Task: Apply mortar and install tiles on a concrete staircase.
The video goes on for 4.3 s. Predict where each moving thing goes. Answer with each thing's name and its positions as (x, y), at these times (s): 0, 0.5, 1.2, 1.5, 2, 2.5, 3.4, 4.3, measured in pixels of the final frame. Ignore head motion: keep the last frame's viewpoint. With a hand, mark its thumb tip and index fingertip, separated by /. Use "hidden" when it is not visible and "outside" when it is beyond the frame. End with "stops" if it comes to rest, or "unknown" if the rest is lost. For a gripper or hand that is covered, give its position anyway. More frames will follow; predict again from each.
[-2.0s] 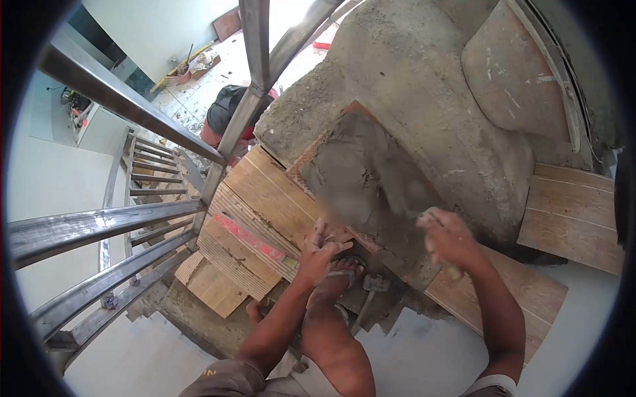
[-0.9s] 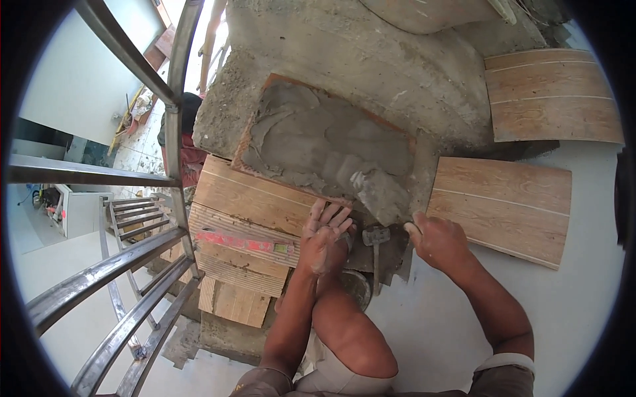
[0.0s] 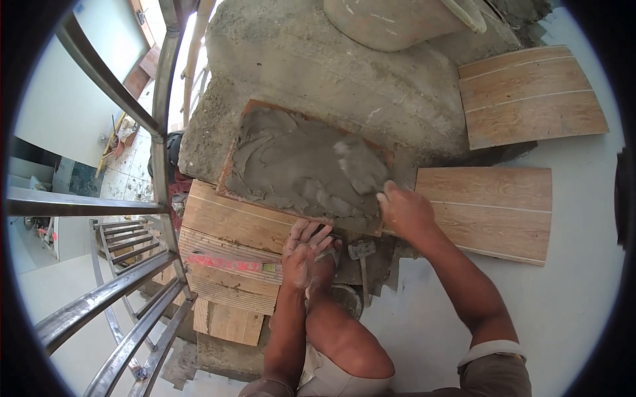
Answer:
wood-look tile with mortar on its back: (306, 169) (306, 169) (306, 169) (306, 169) (306, 169) (305, 171) (287, 189) (288, 190)
trowel with wooden handle: (368, 174) (379, 220) (334, 228) (320, 216) (334, 220) (387, 255) (367, 245) (378, 247)
left hand: (309, 246)/(306, 218) (293, 241)/(292, 218) (283, 243)/(292, 216) (264, 233)/(282, 211) (277, 232)/(300, 215) (314, 229)/(321, 220) (254, 240)/(289, 210) (246, 246)/(286, 209)
right hand: (375, 202)/(388, 201) (391, 248)/(392, 251) (327, 268)/(339, 256) (317, 257)/(323, 249) (331, 260)/(335, 252) (388, 280)/(382, 274) (373, 276)/(364, 270) (356, 272)/(363, 266)

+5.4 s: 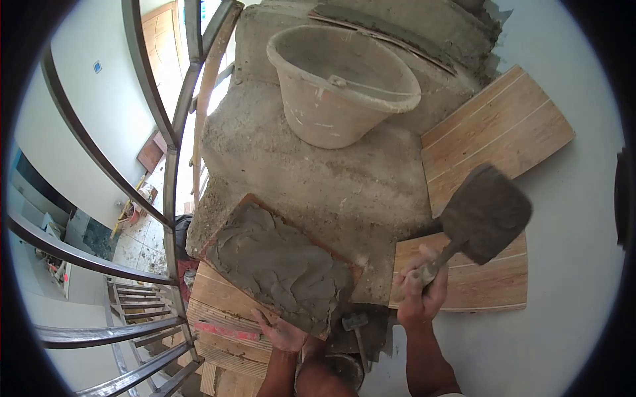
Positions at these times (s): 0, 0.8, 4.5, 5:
wood-look tile with mortar on its back: (281, 265) (275, 269) (250, 304) (250, 306)
trowel with wooden handle: (475, 226) (338, 391) hidden hidden
left hand: (253, 312)/(286, 287) (220, 301)/(259, 284) unknown
right hand: (409, 279)/(415, 261) outside (330, 327)/(325, 334) (329, 335)/(324, 340)

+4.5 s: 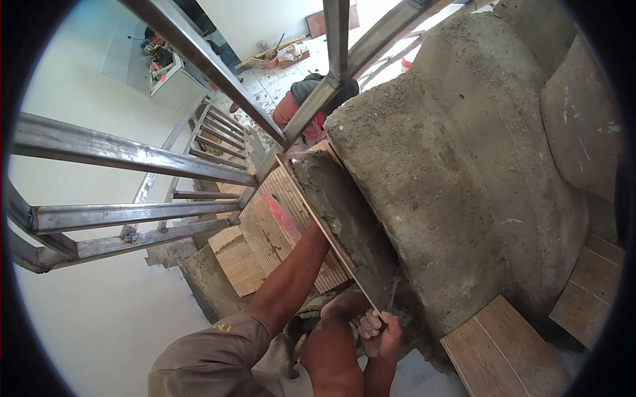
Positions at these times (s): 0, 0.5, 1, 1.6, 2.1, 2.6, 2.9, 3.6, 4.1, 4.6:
wood-look tile with mortar on its back: (340, 223) (340, 229) (354, 229) (358, 230) (357, 229) (362, 221) (364, 214) (365, 208) stops
right hand: (387, 314)/(377, 315) (381, 321)/(373, 322) (393, 320)/(385, 324) (407, 312)/(398, 316) (409, 311)/(399, 314) (410, 300)/(402, 304) (413, 299)/(406, 302) (413, 286)/(406, 292) stops

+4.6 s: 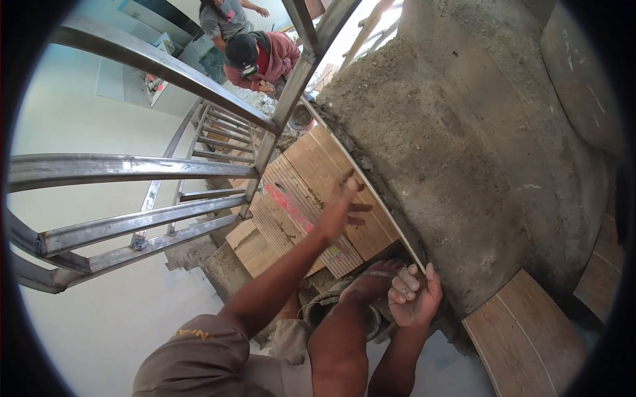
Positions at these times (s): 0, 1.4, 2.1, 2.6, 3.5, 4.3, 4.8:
left hand: (353, 179)/(350, 172) (332, 155)/(319, 125) (323, 147)/(314, 122) (332, 157)/(324, 121) (328, 150)/(318, 122) (339, 153)/(318, 115) (337, 154)/(315, 115)
right hand: (431, 265)/(416, 270) (394, 238)/(396, 235) (388, 235)/(396, 241) (387, 244)/(398, 241) (391, 247)/(395, 247) (397, 237)/(395, 237) (401, 284)/(411, 280)

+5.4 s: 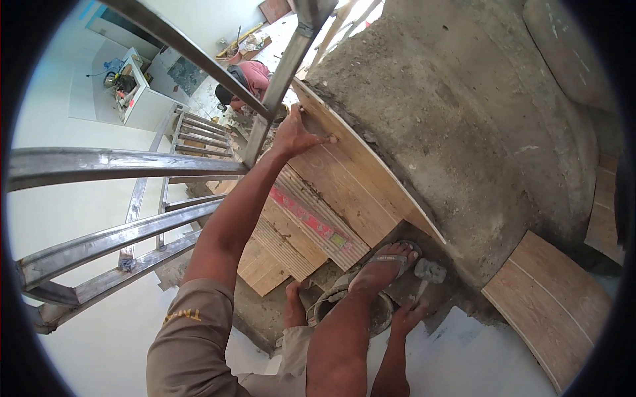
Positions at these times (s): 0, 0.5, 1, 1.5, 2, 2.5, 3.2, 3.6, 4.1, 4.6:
wood-look tile with mortar on its back: (366, 167) (368, 163) (368, 164) (367, 163) (366, 164) (369, 164) (379, 176) (380, 179) (384, 180) (379, 177)
rubber mallet: (428, 274) (345, 248) (380, 222) (350, 233) (337, 235) (365, 203) (359, 230) (349, 216) (330, 204) (325, 212)
left hand: (334, 142)/(301, 107) (332, 140)/(300, 103) (333, 141)/(302, 104) (330, 131)/(301, 105) (328, 129)/(300, 105) (330, 126)/(302, 103) (354, 160)/(371, 136) (377, 161)/(380, 156) (378, 164)/(377, 152) (364, 145)/(372, 140)
right hand: (409, 300)/(418, 297) (375, 267)/(382, 257) (395, 252)/(405, 246) (379, 253)/(387, 244) (371, 248)/(379, 241) (379, 238)/(389, 233) (375, 263)/(382, 257) (369, 248)/(376, 239) (351, 236)/(359, 226) (352, 243)/(359, 231)

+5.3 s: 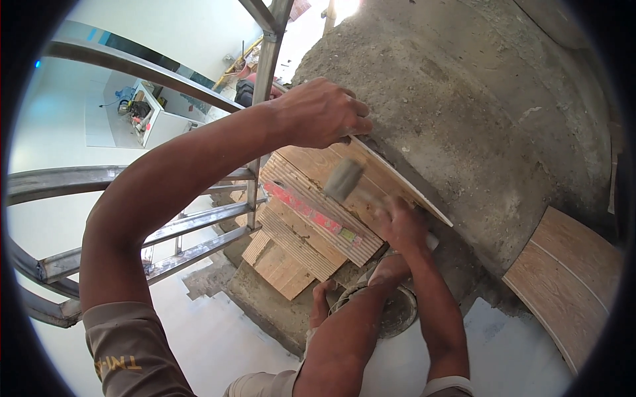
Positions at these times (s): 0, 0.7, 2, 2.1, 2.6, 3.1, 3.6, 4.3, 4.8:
wood-look tile with mortar on its back: (373, 164) (373, 162) (378, 167) (379, 167) (379, 165) (368, 162) (369, 157) (350, 172) (362, 168)
rubber mallet: (346, 181) (320, 159) (377, 214) (362, 234) (386, 215) (397, 229) (411, 247) (342, 197) (327, 219)
left hand: (346, 129)/(359, 125) (349, 135)/(355, 123) (344, 136)/(357, 121) (342, 135)/(356, 121) (345, 135)/(353, 119) (343, 145)/(343, 124) (335, 139)/(302, 103) (310, 128)/(311, 124) (326, 136)/(311, 112)
right hand: (368, 227)/(375, 216) (344, 199)/(354, 189) (402, 244)/(409, 237) (394, 260)/(403, 253) (405, 250)/(413, 247) (404, 260)/(409, 260) (417, 279)/(425, 282) (372, 230)/(382, 221) (366, 244)/(375, 232)

